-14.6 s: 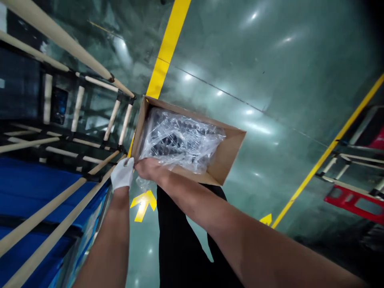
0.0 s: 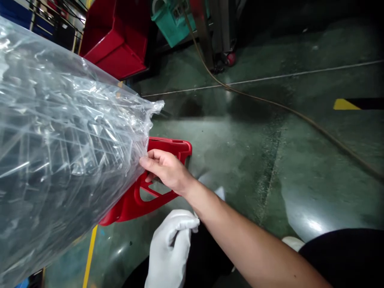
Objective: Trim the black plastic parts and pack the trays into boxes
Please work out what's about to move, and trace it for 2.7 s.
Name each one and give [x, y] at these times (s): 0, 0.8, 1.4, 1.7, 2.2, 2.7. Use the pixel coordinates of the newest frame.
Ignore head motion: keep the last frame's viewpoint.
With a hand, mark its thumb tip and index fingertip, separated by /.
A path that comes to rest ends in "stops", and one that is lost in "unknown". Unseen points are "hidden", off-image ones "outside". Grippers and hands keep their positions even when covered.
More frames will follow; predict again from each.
left hand: [189, 226]/[196, 229] [179, 215]/[183, 221] [176, 219]/[177, 210] [174, 222]/[175, 211] [173, 223]/[175, 211] [171, 220]/[175, 213]
right hand: [139, 159]/[143, 164] [132, 164]/[140, 164] [131, 162]/[143, 159] [127, 166]/[148, 148] [124, 167]/[134, 156] [126, 166]/[132, 157]

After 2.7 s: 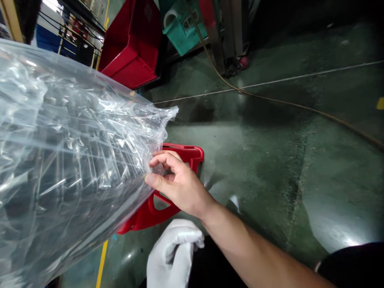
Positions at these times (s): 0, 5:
left hand: [193, 239]/[194, 230] outside
right hand: [145, 178]/[149, 168] [147, 175]/[156, 163]

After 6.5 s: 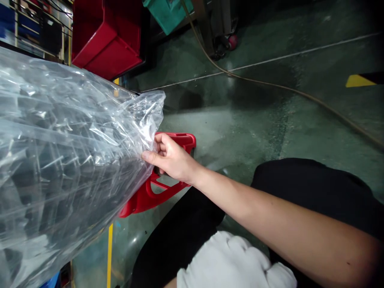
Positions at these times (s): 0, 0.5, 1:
right hand: [140, 156]/[149, 145] [131, 164]/[146, 144] [134, 162]/[148, 145]

